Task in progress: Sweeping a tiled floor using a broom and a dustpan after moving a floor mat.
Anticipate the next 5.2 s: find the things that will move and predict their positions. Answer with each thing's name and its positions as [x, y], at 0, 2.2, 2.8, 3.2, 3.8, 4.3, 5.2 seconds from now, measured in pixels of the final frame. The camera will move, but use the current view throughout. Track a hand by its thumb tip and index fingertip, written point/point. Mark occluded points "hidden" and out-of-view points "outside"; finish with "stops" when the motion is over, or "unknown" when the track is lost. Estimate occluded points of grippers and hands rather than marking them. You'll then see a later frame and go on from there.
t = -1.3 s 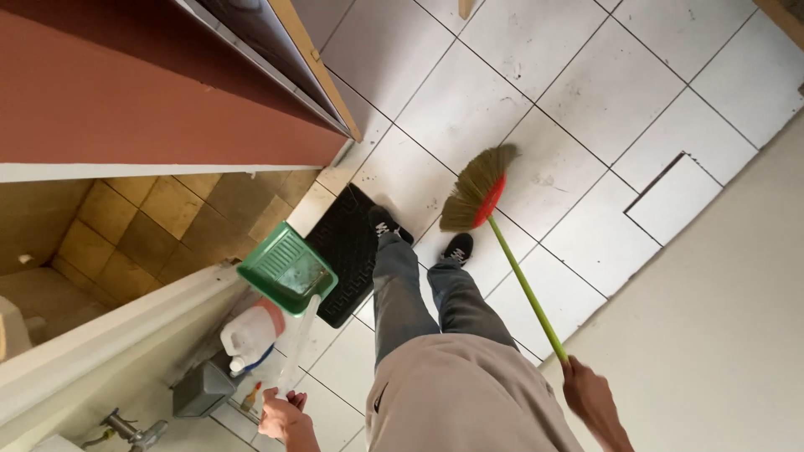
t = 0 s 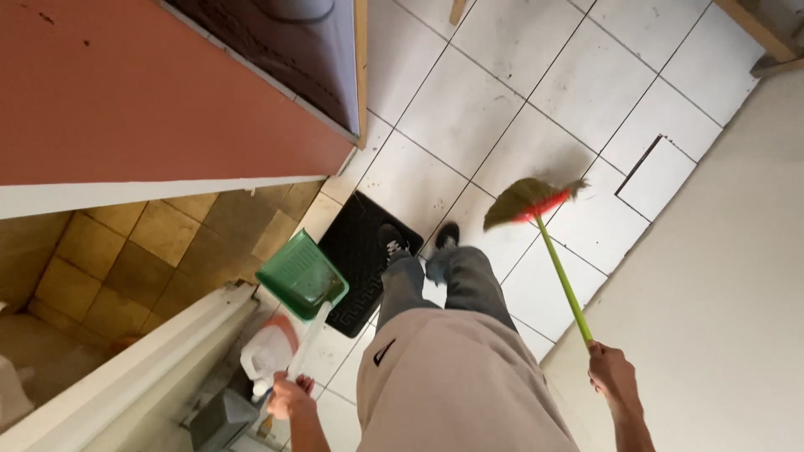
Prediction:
broom with green handle and red head: [540, 223] outside [389, 68] [509, 146] [403, 184] [509, 210] [469, 170]
green dustpan with white handle: [305, 280] hidden hidden [307, 238] [318, 238] [314, 261] [380, 274]
right hand: [592, 343]/[587, 348] [411, 73]/[405, 62] [497, 185]/[488, 160] [591, 282]/[589, 263] [515, 349]/[510, 323] [594, 328]/[586, 318] [562, 271]/[550, 259]

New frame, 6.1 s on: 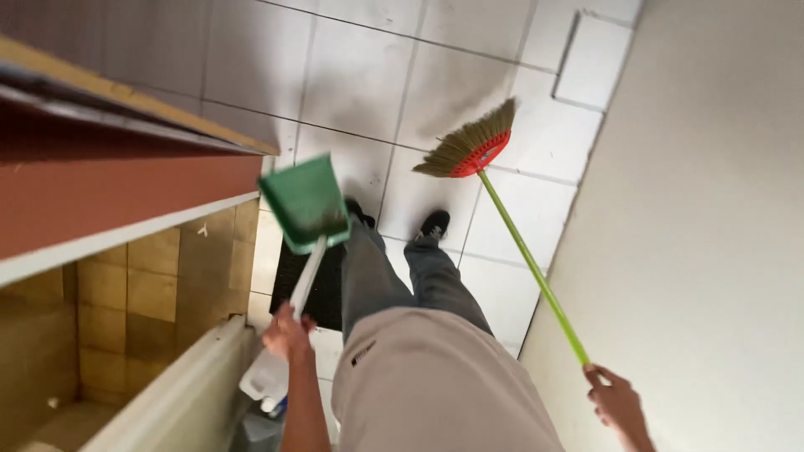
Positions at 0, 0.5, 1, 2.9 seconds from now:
broom with green handle and red head: [486, 181] [485, 311] [444, 230] [522, 11]
green dustpan with white handle: [308, 211] [382, 78] [359, 75] outside
left hand: [288, 306]/[296, 308] [289, 154]/[292, 157] [265, 126]/[269, 125] [244, 33]/[245, 41]
right hand: [583, 369]/[584, 372] outside [399, 340]/[394, 351] [440, 202]/[445, 212]

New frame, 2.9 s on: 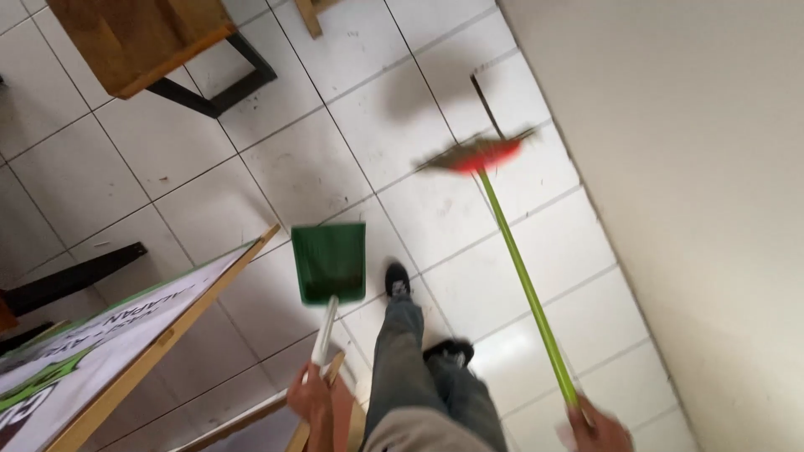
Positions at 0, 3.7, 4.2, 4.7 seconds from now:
broom with green handle and red head: [486, 183] [469, 165] [424, 144] [478, 225]
green dustpan with white handle: [330, 270] hidden hidden [342, 312]
right hand: [570, 399]/[570, 387] [503, 360]/[504, 344] [468, 259]/[466, 247] [555, 394]/[554, 377]

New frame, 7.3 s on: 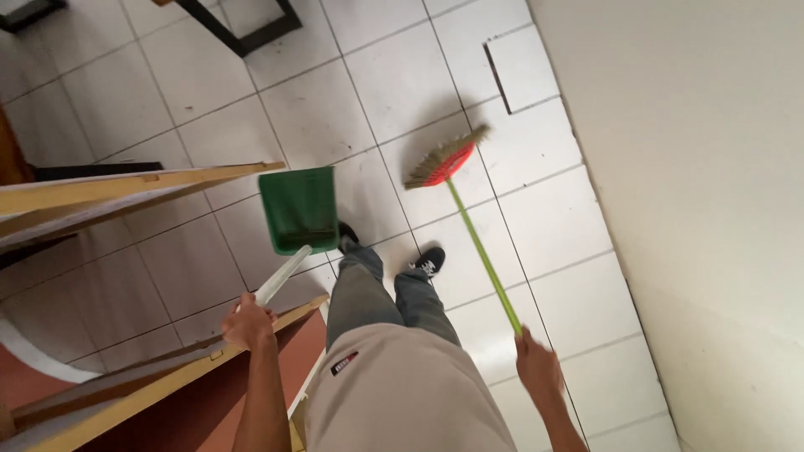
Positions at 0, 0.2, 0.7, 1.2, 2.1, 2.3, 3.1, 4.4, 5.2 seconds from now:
broom with green handle and red head: [454, 191] [397, 196] [352, 261] [466, 205] [448, 220] [462, 195] hidden [577, 304] [543, 88]
green dustpan with white handle: [300, 216] [301, 204] [292, 187] [290, 210] [297, 197] [305, 201] [330, 106] [378, 91] [360, 197]
left hand: [248, 298]/[248, 305] [253, 300]/[250, 302] [259, 299]/[258, 298] [256, 312]/[253, 313] [257, 306]/[257, 309] [265, 299]/[264, 299] [261, 169]/[268, 176] [290, 148]/[293, 157] [311, 288]/[316, 300]
right hand: [513, 338]/[519, 333] [502, 353]/[502, 341] [468, 297]/[462, 299] [568, 309]/[571, 300] [556, 280]/[552, 278] [579, 284]/[575, 274] unknown

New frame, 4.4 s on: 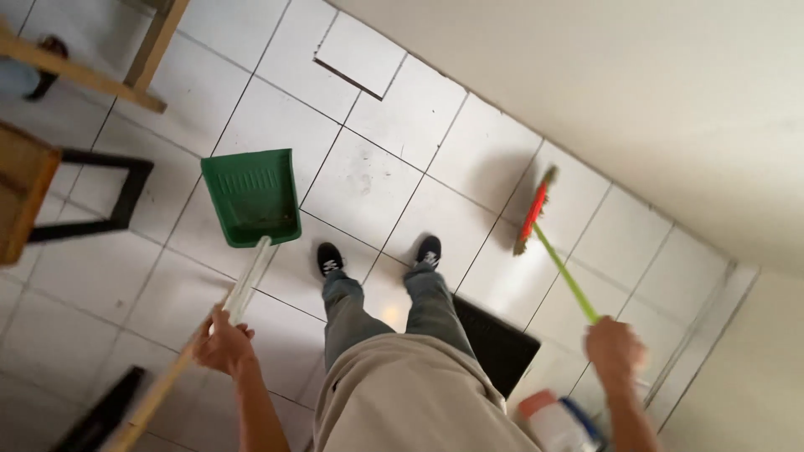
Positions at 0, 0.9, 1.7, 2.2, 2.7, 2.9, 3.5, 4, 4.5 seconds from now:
broom with green handle and red head: [540, 234] [383, 98] [395, 166] [427, 110] [364, 166] [320, 100] [330, 178] [263, 213] [314, 224]
green dustpan with white handle: [254, 205] [313, 282] [317, 278] [320, 275] [299, 316] [286, 320] [231, 290] [137, 267] [129, 270]
left hand: [220, 313]/[229, 316] [332, 390]/[343, 393] unknown
right hand: [594, 329]/[604, 334] [547, 188]/[567, 212] [511, 281]/[505, 269] [473, 233]/[477, 224] [494, 294]/[489, 280] [454, 229]/[453, 212] [432, 276]/[437, 266] [407, 332]/[407, 309] [437, 286]/[433, 275]

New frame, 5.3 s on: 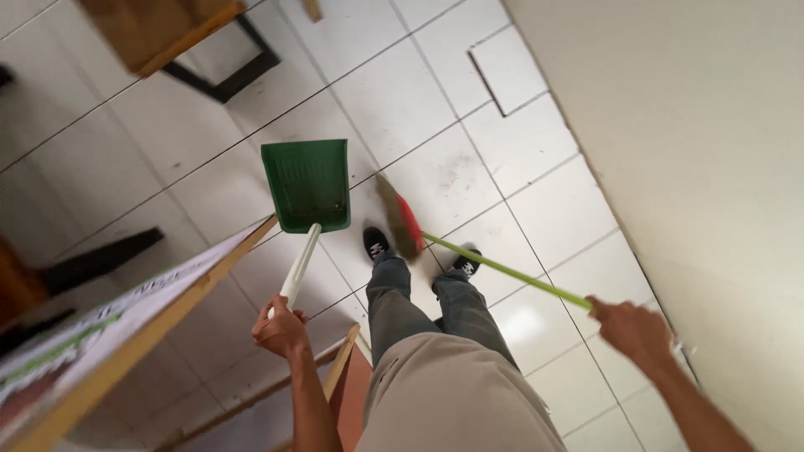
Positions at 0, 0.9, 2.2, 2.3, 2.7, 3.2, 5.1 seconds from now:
broom with green handle and red head: [433, 239] [539, 257] [545, 219] [557, 210] [570, 111] [523, 145] [535, 172]
green dustpan with white handle: [308, 192] [369, 159] [395, 147] [397, 154] [399, 191] [435, 228] [428, 221]
left hand: [281, 301]/[287, 299] [329, 251]/[331, 253] [328, 171]/[328, 180] [330, 183]/[329, 190] [360, 231]/[350, 234] [408, 252]/[401, 253] [407, 259]/[399, 250]
right hand: [612, 322]/[591, 305] [629, 399]/[636, 399] [537, 395]/[538, 412] [550, 391]/[552, 392] [569, 273]/[567, 258] [560, 279]/[558, 279] [563, 356]/[570, 342]

